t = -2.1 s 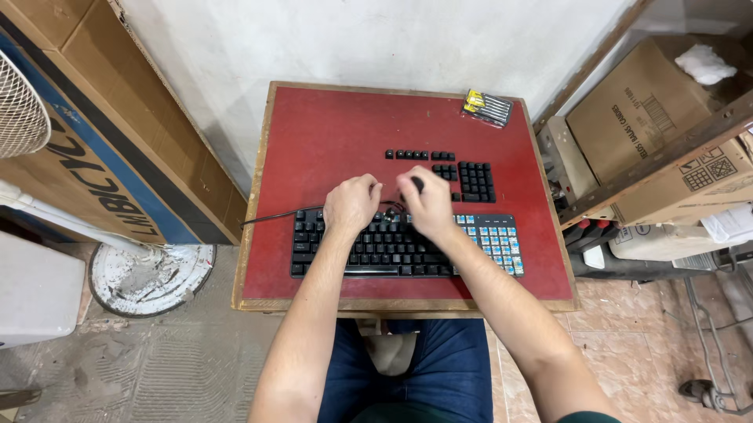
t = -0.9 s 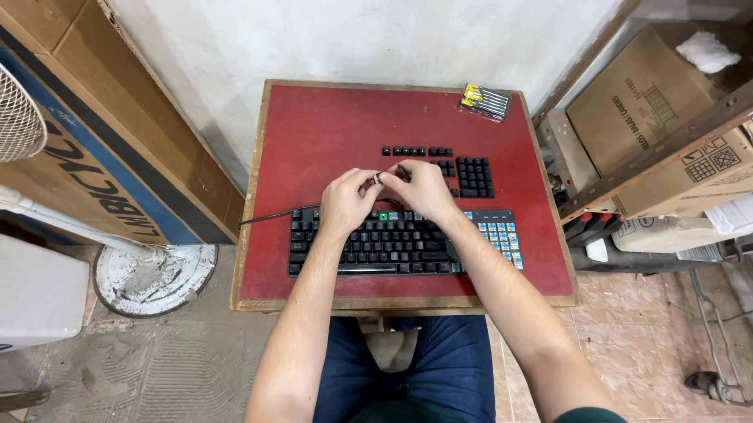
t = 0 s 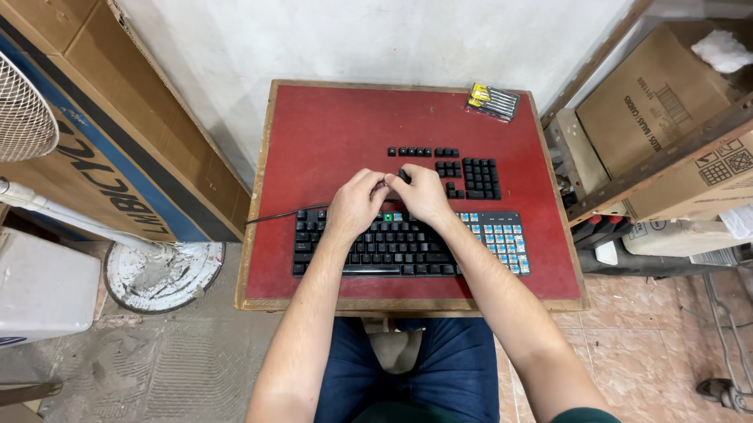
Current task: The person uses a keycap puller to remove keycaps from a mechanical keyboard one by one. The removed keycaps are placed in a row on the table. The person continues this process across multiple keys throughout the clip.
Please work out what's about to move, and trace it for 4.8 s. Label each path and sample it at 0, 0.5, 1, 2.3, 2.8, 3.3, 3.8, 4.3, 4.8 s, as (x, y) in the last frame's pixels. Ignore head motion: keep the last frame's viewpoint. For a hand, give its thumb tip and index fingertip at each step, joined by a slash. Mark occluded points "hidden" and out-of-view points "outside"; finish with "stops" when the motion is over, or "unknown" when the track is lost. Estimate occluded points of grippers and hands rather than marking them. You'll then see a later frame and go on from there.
black-handled wire keycap puller: (405, 176) (426, 179) (414, 197) stops
black keycap: (386, 182) hidden hidden hidden hidden (379, 162) (382, 151) stops
blue-stem keyboard switch: (382, 183) (383, 184) (386, 189) hidden hidden (388, 217) stops
left hand: (385, 190)/(387, 182) (385, 190)/(385, 181) (383, 195)/(387, 186) (381, 219)/(380, 219) (397, 204)/(405, 191) (377, 169)/(375, 161) (378, 161)/(374, 149) stops
right hand: (389, 178)/(400, 189) (420, 179)/(419, 185) (410, 200)/(417, 203) stops

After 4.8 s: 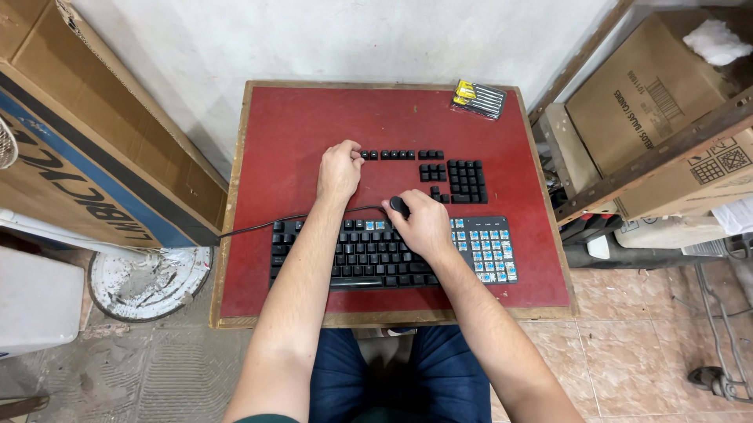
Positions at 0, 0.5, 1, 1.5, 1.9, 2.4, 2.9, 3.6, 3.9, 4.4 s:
black-handled wire keycap puller: (399, 207) (400, 207) (401, 207) (382, 188) (366, 200) (362, 205) (382, 187) (385, 184) (384, 188) (395, 182)
black keycap: (359, 224) (359, 224) (359, 224) (359, 224) (359, 224) (356, 224) (362, 209) (354, 200) (348, 195) (337, 187)
left hand: (361, 162)/(359, 151) (361, 162)/(359, 151) (348, 197)/(340, 200) (348, 194)/(342, 198) (346, 192)/(342, 199) (346, 193)/(341, 200) (348, 210)/(350, 192) (355, 215)/(350, 199) (351, 204)/(342, 194) (342, 195)/(341, 183)
right hand: (387, 208)/(396, 209) (387, 207)/(396, 209) (383, 207)/(399, 209) (385, 174)/(387, 191) (366, 178)/(363, 200) (358, 191)/(362, 211) (384, 158)/(386, 185) (395, 153)/(390, 180) (398, 153)/(392, 180) (408, 166)/(395, 173)

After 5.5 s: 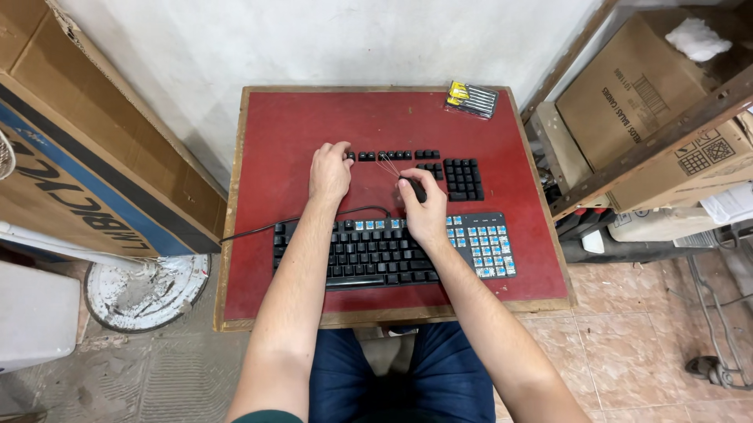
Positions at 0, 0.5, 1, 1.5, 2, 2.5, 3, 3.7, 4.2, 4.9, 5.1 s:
black-handled wire keycap puller: (407, 181) (409, 182) (409, 182) (410, 181) (408, 181) (402, 190) (354, 204) (379, 170) (392, 173) (392, 172) (373, 186)
black keycap: (349, 224) (349, 224) (349, 224) (349, 224) (349, 224) (349, 224) (349, 224) (350, 190) (358, 189) stops
left hand: (351, 163)/(350, 152) (351, 163)/(351, 152) (353, 163)/(351, 153) (353, 164)/(350, 153) (353, 165)/(348, 154) (336, 184)/(335, 185) (333, 182)/(334, 182) (341, 188)/(340, 180) (355, 201)/(353, 185) (347, 196)/(343, 185) (347, 199)/(347, 185)
right hand: (404, 181)/(402, 175) (406, 181)/(404, 175) (405, 180)/(403, 175) (405, 180)/(403, 175) (405, 181)/(404, 176) (400, 182)/(392, 181) (345, 211)/(343, 212) (370, 159)/(361, 165) (396, 164)/(386, 168) (380, 171)/(377, 174) (354, 196)/(362, 190)

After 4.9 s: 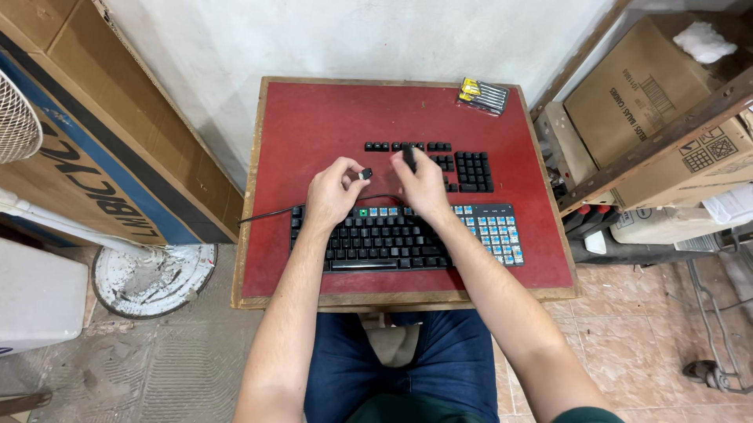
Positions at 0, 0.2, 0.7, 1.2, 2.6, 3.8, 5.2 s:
black-handled wire keycap puller: (408, 160) (389, 173) (386, 171) (383, 172) (401, 170) (402, 170) (414, 164)
black keycap: (366, 174) (370, 175) (372, 179) (370, 179) hidden hidden (358, 148)
blue-stem keyboard switch: (361, 176) (366, 177) (368, 180) (366, 179) (363, 184) (361, 213) (364, 211)
left hand: (363, 183)/(360, 172) (363, 185)/(365, 171) (367, 188)/(367, 174) (366, 186)/(366, 176) (360, 190)/(366, 180) (358, 208)/(357, 197) (355, 156)/(354, 144)
right hand: (398, 159)/(394, 162) (370, 182)/(378, 178) (373, 179)/(377, 184) (373, 179)/(376, 184) (382, 175)/(382, 177) (380, 173)/(382, 176) (406, 161)/(392, 174)

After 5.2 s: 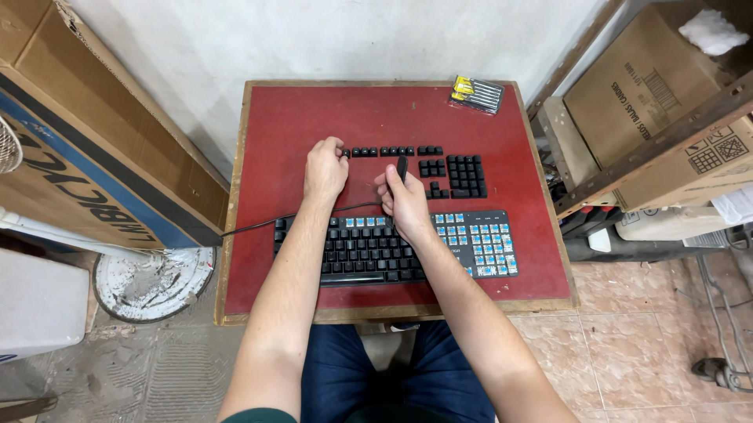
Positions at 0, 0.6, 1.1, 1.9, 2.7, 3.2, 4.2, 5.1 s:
black-handled wire keycap puller: (401, 170) (401, 171) (398, 189) (323, 186) (323, 197) (326, 200) (396, 167) (402, 174)
black keycap: (334, 222) (334, 222) (334, 222) (334, 222) (334, 222) (333, 224) (366, 188) (358, 186)
left hand: (343, 161)/(342, 148) (344, 160)/(342, 150) (348, 154)/(345, 149) (315, 160)/(330, 165) (316, 173)/(328, 183) (316, 177)/(327, 184) (370, 196)/(360, 175) (360, 193)/(358, 180)
right hand: (392, 168)/(379, 181) (392, 169)/(379, 182) (405, 168)/(378, 178) (362, 192)/(358, 190) (360, 194)/(357, 194) (360, 195)/(356, 196) (381, 176)/(382, 176) (393, 170)/(389, 174)

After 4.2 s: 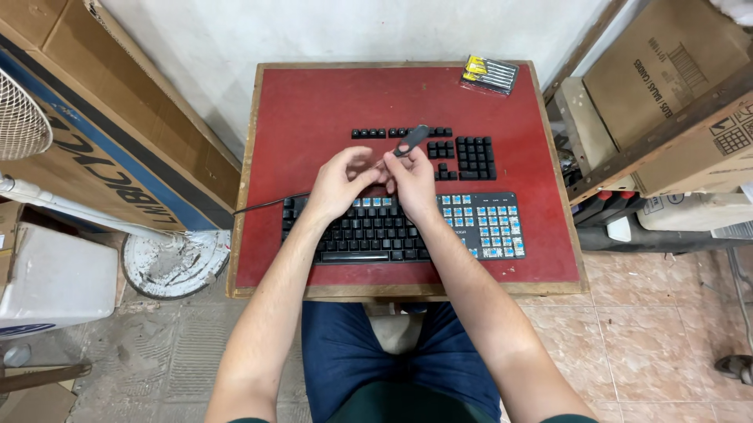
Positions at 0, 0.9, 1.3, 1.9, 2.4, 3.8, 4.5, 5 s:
black-handled wire keycap puller: (405, 146) (411, 153) (413, 152) (412, 151) (412, 149) (396, 152) (316, 159) (316, 175)
black keycap: (375, 168) (367, 166) (350, 163) (340, 146) (344, 133) hidden (343, 133) (343, 133)
left hand: (378, 175)/(369, 153) (368, 172)/(367, 159) (352, 171)/(349, 158) (343, 152)/(341, 143) (345, 141)/(345, 130) (354, 124)/(348, 119) (314, 140)/(324, 138) (309, 153)/(323, 165)
right hand: (390, 156)/(391, 156) (402, 149)/(398, 153) (406, 148)/(402, 154) (404, 149)/(399, 156) (405, 147)/(399, 155) (383, 156)/(380, 158) (367, 171)/(365, 175) (367, 172)/(364, 175)

